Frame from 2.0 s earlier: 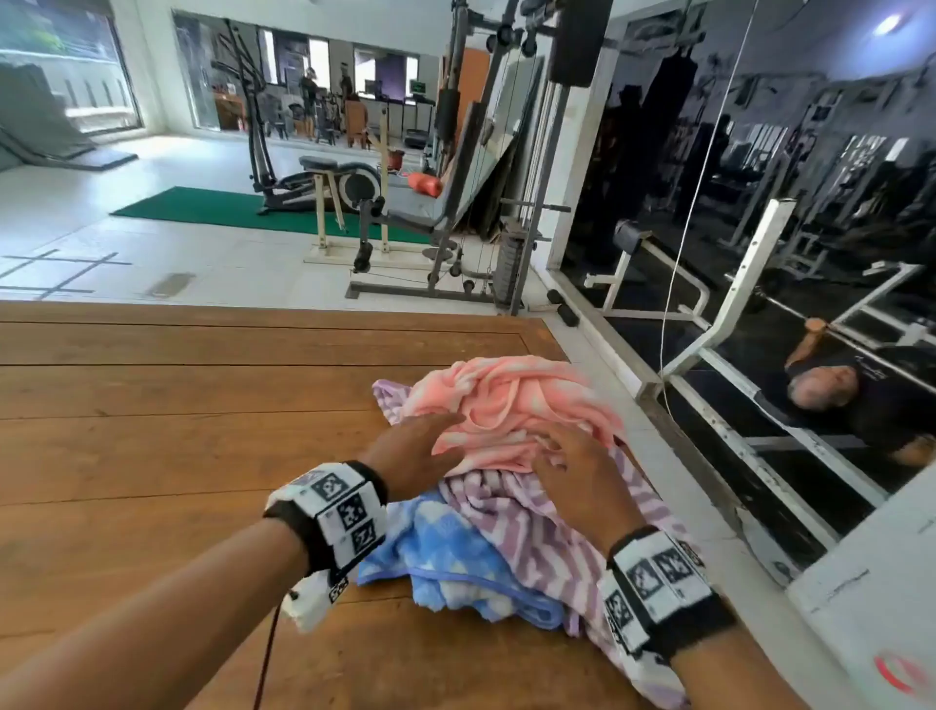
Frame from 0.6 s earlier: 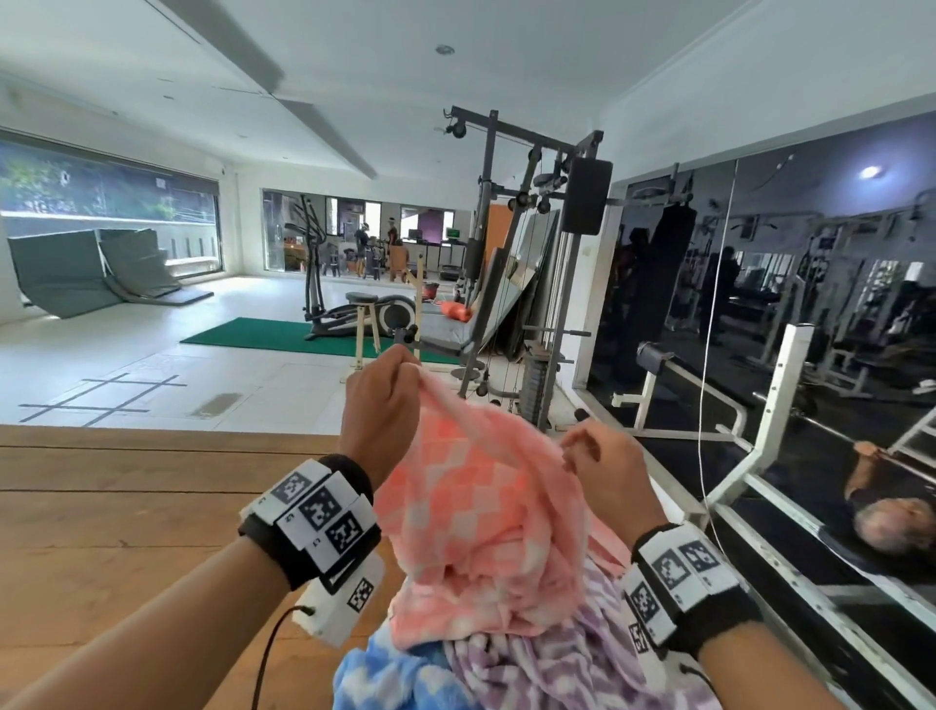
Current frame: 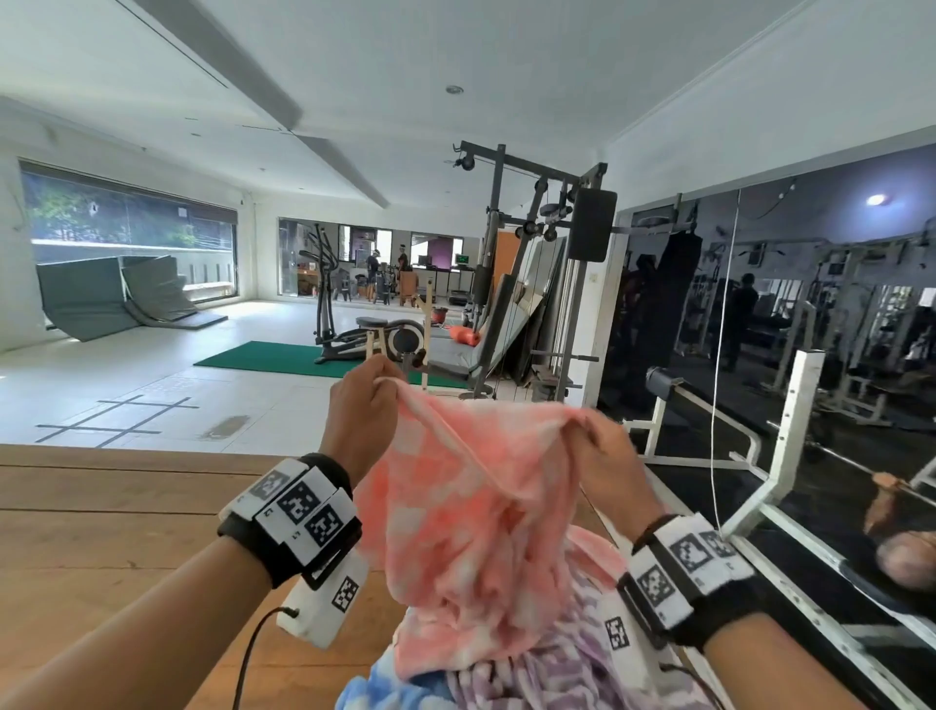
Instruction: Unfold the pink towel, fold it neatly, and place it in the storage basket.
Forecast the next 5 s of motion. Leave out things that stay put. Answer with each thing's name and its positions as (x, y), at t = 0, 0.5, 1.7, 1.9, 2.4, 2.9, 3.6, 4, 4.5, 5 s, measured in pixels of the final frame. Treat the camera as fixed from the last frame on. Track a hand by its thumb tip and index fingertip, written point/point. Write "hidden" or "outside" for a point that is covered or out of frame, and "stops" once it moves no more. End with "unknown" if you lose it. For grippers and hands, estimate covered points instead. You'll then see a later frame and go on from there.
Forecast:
pink and white checkered towel: (471, 520) (460, 550) (450, 542) (432, 519) (391, 544) (384, 552) (274, 579) (265, 580) (292, 574) (295, 647)
left hand: (379, 383)/(403, 391) (427, 315)/(448, 328) (445, 364)/(460, 375) (386, 349)/(402, 367) (379, 349)/(384, 358) (388, 452)/(389, 408) (266, 458)/(297, 420) (192, 401)/(213, 406) (227, 416)/(240, 424) (374, 560)/(356, 569)
right hand: (561, 420)/(543, 429) (431, 460)/(433, 455) (509, 411)/(506, 414) (534, 387)/(525, 395) (431, 448)/(430, 467) (400, 389)/(427, 418) (325, 414)/(336, 436) (387, 489)/(383, 516) (458, 522)/(454, 558) (383, 487)/(367, 478)

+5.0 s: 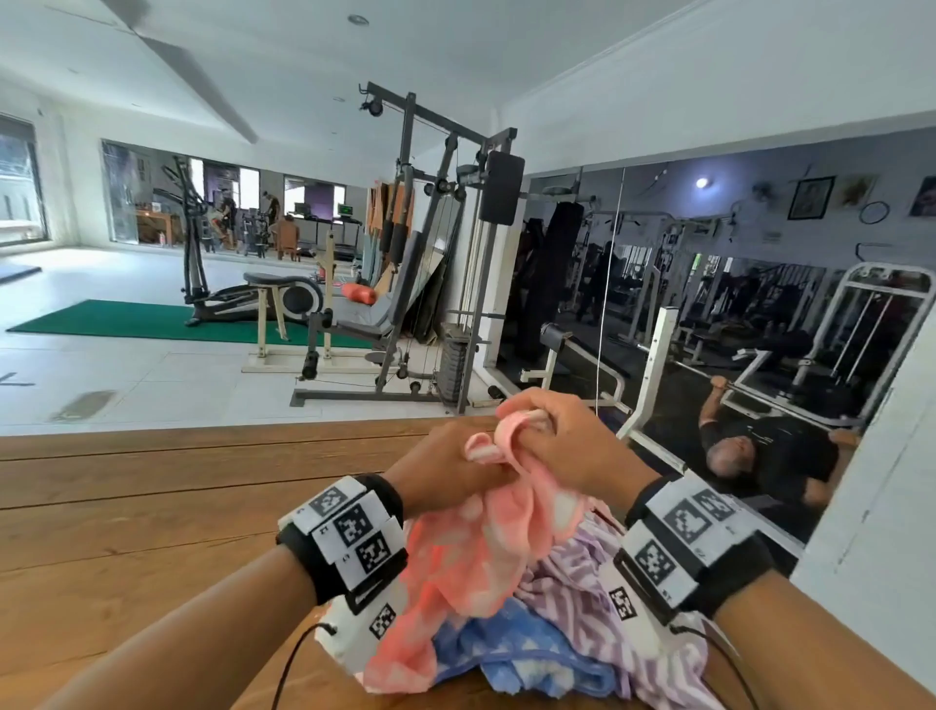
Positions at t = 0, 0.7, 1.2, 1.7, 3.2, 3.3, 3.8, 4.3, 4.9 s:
pink and white checkered towel: (471, 545) (471, 528) (481, 534) (463, 575) (480, 621) (481, 621) (486, 557) (420, 399) (15, 403)
left hand: (522, 474)/(507, 483) (445, 461)/(431, 424) (418, 478)/(426, 482) (383, 586)/(394, 582) outside/(443, 651) outside/(440, 683) (408, 566)/(399, 565) (373, 352)/(376, 346) outside
right hand: (511, 422)/(494, 417) (526, 498)/(512, 436) (537, 457)/(527, 473) (537, 553)/(516, 564) (543, 597)/(535, 576) (536, 613)/(527, 576) (513, 535)/(517, 541) (458, 341)/(461, 351) (73, 230)/(41, 252)

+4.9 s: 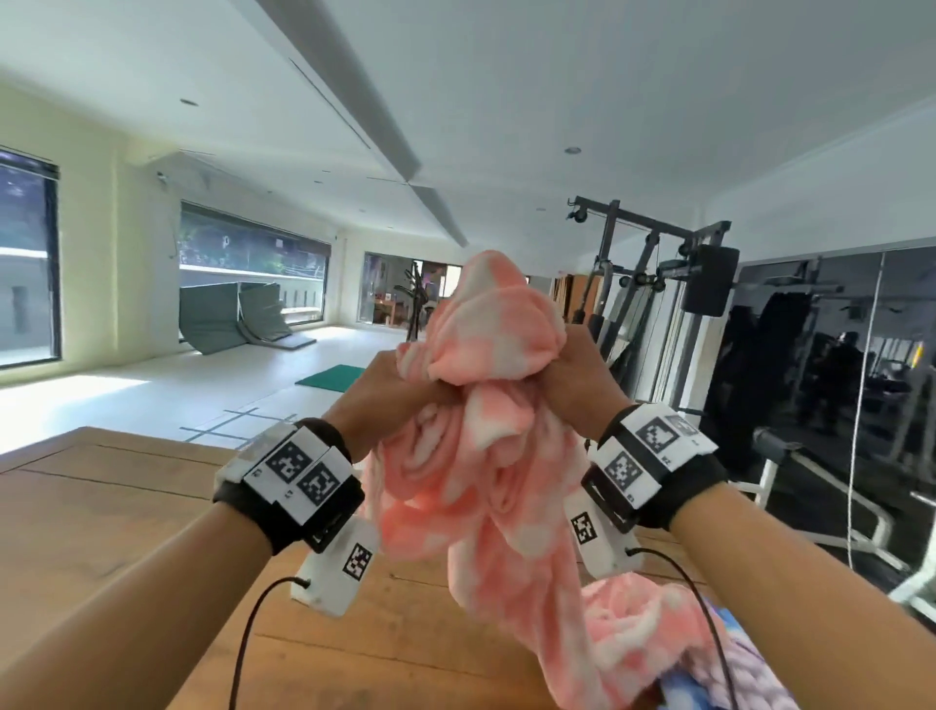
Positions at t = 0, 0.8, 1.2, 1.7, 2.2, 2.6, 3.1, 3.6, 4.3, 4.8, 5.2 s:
pink and white checkered towel: (490, 461) outside outside (395, 567) (244, 421) (206, 392) (346, 400) (336, 427) (284, 498) (262, 559) (296, 567)
left hand: (464, 390)/(452, 387) outside/(391, 694) outside (356, 521)/(338, 532) (184, 371)/(186, 363) (166, 300)/(130, 306) (314, 317)/(319, 305) (301, 387)/(297, 378) (180, 506)/(151, 508) (159, 581)/(162, 580) (197, 656)/(221, 609)
right hand: (517, 353)/(518, 370) outside outside (443, 566)/(438, 530) (333, 391)/(350, 368) (305, 323)/(295, 329) (409, 327)/(417, 318) (388, 400)/(404, 385) (391, 524)/(398, 511) (353, 609)/(370, 603) (347, 639)/(347, 608)

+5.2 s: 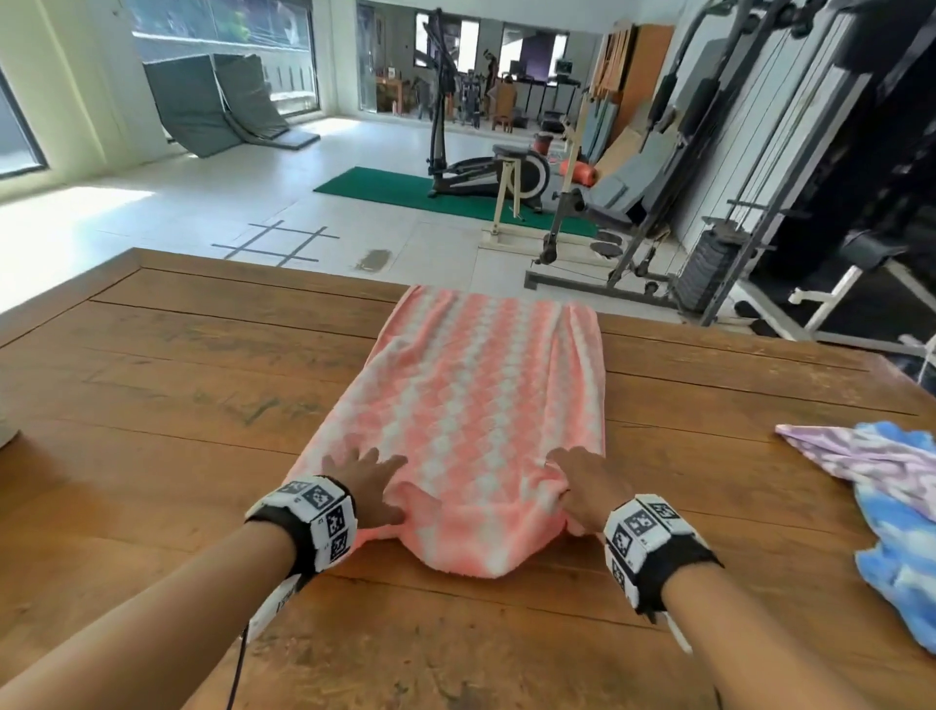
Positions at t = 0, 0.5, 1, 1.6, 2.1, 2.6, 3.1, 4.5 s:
pink and white checkered towel: (480, 417) (497, 315) (496, 339) (494, 365) (550, 164) (521, 235) (495, 373) (492, 394)
left hand: (404, 508)/(403, 457) (386, 310)/(397, 299) (397, 323)/(393, 320) (422, 397)/(405, 385) (422, 138)/(417, 131) (430, 226)/(410, 216) (405, 393)/(391, 393) (330, 495)/(343, 466)
right hand: (564, 492)/(548, 458) (614, 318)/(610, 291) (622, 345)/(607, 332) (610, 382)/(603, 372) (689, 153)/(678, 129) (639, 251)/(633, 246) (590, 403)/(580, 393) (522, 493)/(522, 465)

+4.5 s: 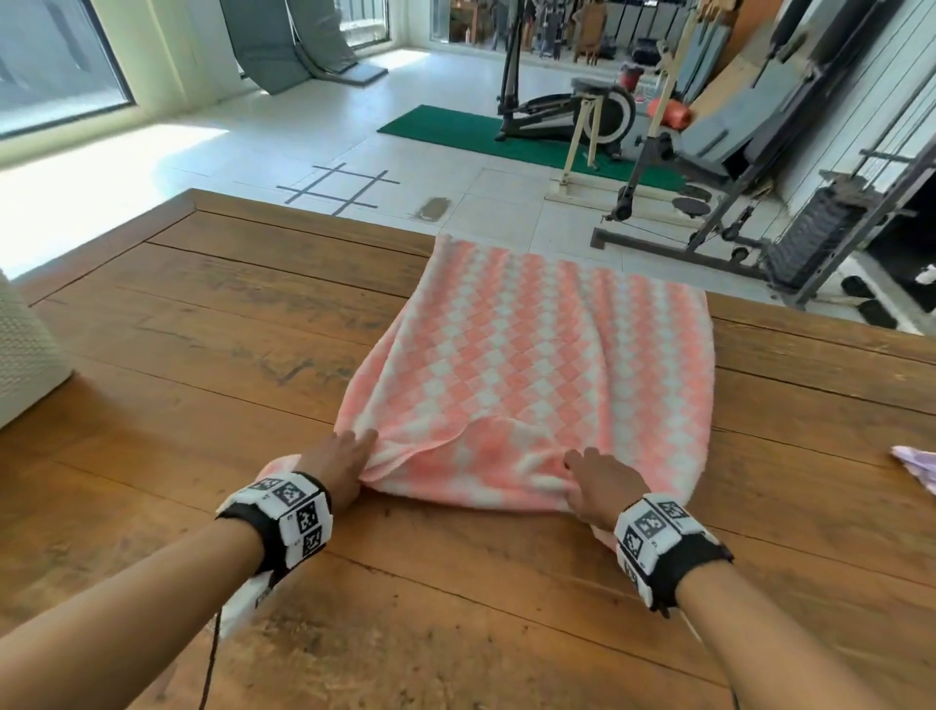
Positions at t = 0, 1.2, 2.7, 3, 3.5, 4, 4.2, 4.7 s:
pink and white checkered towel: (538, 381) (525, 460) (512, 588) (501, 649) (500, 685) (501, 680) (503, 640) (480, 472)
left hand: (353, 474)/(370, 443) (313, 632)/(327, 581) outside outside outside outside outside/(282, 645) (338, 388)/(349, 362)
right hand: (562, 495)/(565, 462) (587, 651)/(589, 627) outside outside outside outside outside (415, 426)/(426, 396)

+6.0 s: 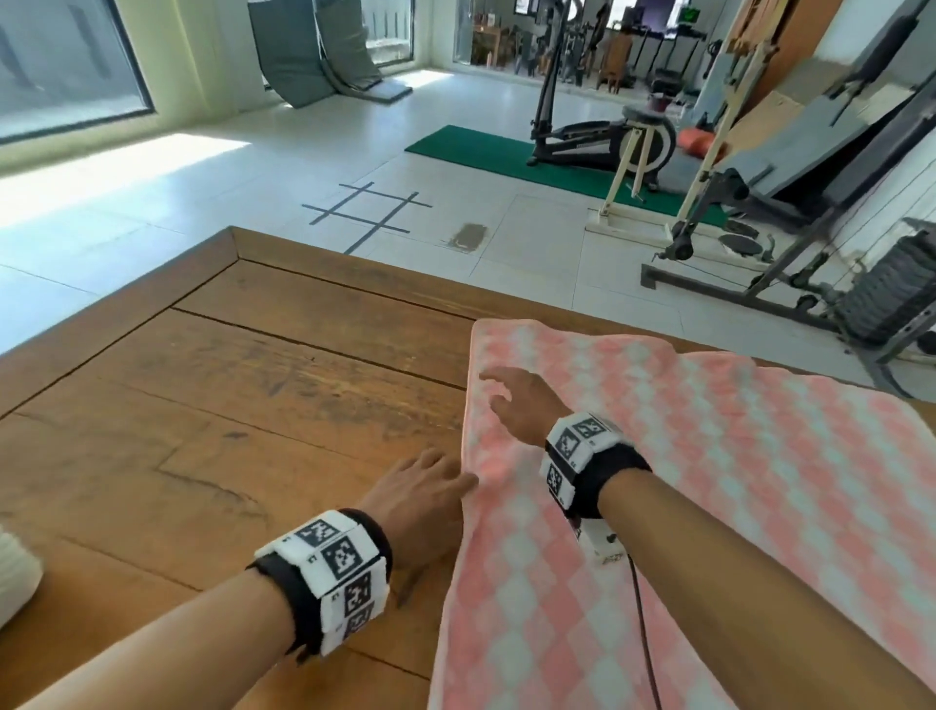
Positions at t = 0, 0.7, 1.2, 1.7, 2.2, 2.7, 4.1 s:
pink and white checkered towel: (673, 527) outside outside hidden hidden hidden hidden
left hand: (474, 513)/(482, 474) outside/(446, 575) outside outside unknown
right hand: (494, 395)/(479, 373) outside/(595, 699) unknown

